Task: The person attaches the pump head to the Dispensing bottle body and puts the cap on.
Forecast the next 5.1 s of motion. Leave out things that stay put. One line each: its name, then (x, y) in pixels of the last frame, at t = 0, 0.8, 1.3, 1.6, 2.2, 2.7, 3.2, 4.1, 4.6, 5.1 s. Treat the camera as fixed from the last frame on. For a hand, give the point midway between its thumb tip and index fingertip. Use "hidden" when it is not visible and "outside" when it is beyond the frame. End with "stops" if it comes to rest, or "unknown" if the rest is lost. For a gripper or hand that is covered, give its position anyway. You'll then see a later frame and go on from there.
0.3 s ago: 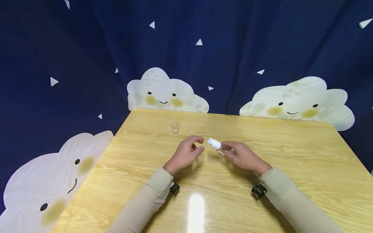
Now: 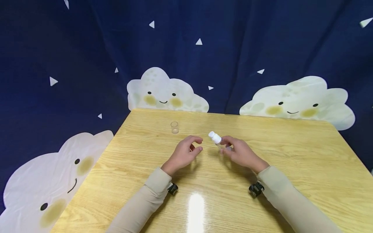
small clear bottle with white pump head: (219, 141) (215, 127) (218, 125) stops
clear plastic cap: (175, 127) (175, 127) (175, 127) (175, 127) (175, 127) (175, 127) (176, 127) (177, 125) (183, 122) (190, 119)
left hand: (204, 144) (198, 146) (198, 147) (199, 143) (182, 120) (179, 120) (179, 128) (180, 125) (185, 123) (192, 120)
right hand: (221, 145) (215, 127) stops

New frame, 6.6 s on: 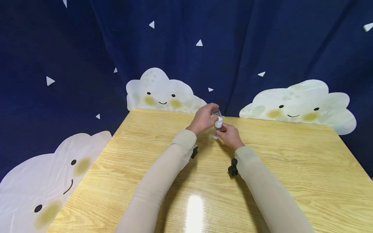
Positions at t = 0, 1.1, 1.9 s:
clear plastic cap: (216, 113) (218, 119) (219, 120)

